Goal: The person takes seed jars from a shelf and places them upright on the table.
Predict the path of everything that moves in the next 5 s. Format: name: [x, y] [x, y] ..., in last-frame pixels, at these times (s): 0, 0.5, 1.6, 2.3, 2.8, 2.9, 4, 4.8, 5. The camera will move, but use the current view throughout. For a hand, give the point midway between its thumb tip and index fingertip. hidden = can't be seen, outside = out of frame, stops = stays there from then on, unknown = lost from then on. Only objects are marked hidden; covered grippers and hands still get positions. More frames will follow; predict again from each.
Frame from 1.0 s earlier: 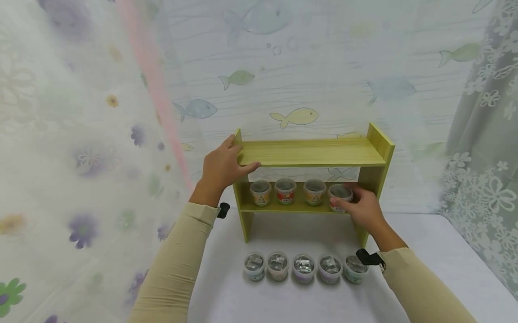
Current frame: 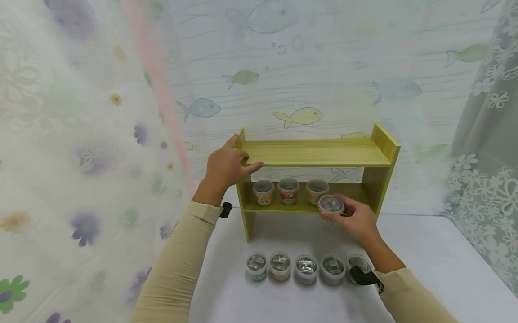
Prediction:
clear seed jar with pink label: [330, 208] [315, 220] [274, 266] [258, 294] [253, 293] [253, 292] stops
right hand: [326, 203] [308, 216] [268, 263] [251, 293] [246, 292] [246, 292] [244, 287] [258, 273] [266, 259]

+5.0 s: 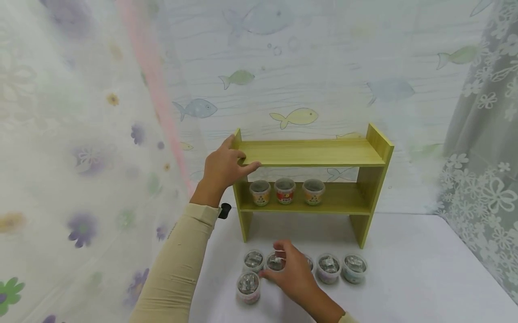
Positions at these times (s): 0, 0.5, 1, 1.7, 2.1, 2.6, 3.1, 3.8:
right hand: [263, 258] [277, 238] [293, 220] [314, 201] [314, 189] [310, 186] [310, 188] [308, 192]

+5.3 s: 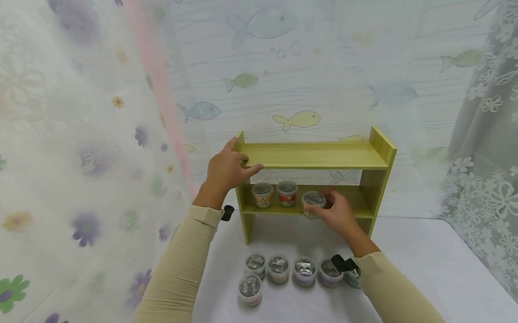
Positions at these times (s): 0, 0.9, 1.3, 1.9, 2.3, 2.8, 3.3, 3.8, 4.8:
clear seed jar with yellow label: [313, 204] [313, 204] [312, 208] [305, 221] [300, 231] [294, 243] [288, 263] [281, 278] [278, 291]
right hand: [310, 200] [309, 200] [308, 205] [300, 220] [295, 228] [290, 242] [283, 260] [277, 276] [274, 291]

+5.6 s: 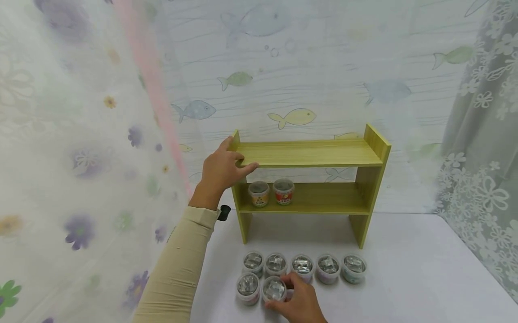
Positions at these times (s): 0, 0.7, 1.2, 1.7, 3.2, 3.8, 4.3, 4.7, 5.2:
right hand: [270, 293] [270, 292] [275, 280] [274, 256] [281, 191] [278, 184] [280, 187] [283, 189] [287, 191]

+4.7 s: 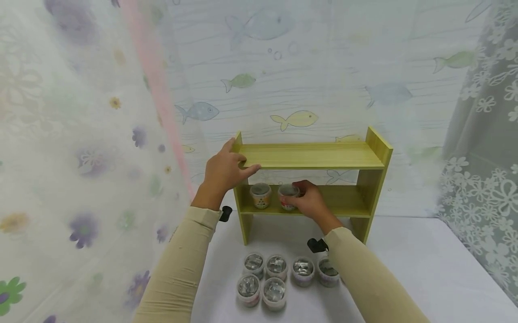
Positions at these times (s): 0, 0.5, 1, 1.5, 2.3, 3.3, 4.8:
clear seed jar with red label: [288, 196] [292, 199] [294, 200] [296, 203] [298, 217] [304, 254] [304, 296]
right hand: [284, 190] [288, 192] [290, 194] [292, 199] [294, 214] [299, 249] [299, 293]

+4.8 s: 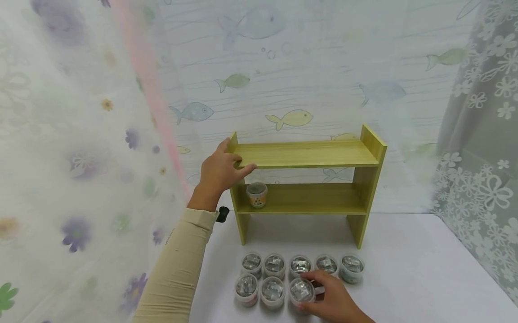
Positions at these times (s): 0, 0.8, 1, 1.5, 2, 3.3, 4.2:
right hand: [296, 291] [295, 292] [295, 292] [297, 289] [288, 257] [258, 191] [252, 193]

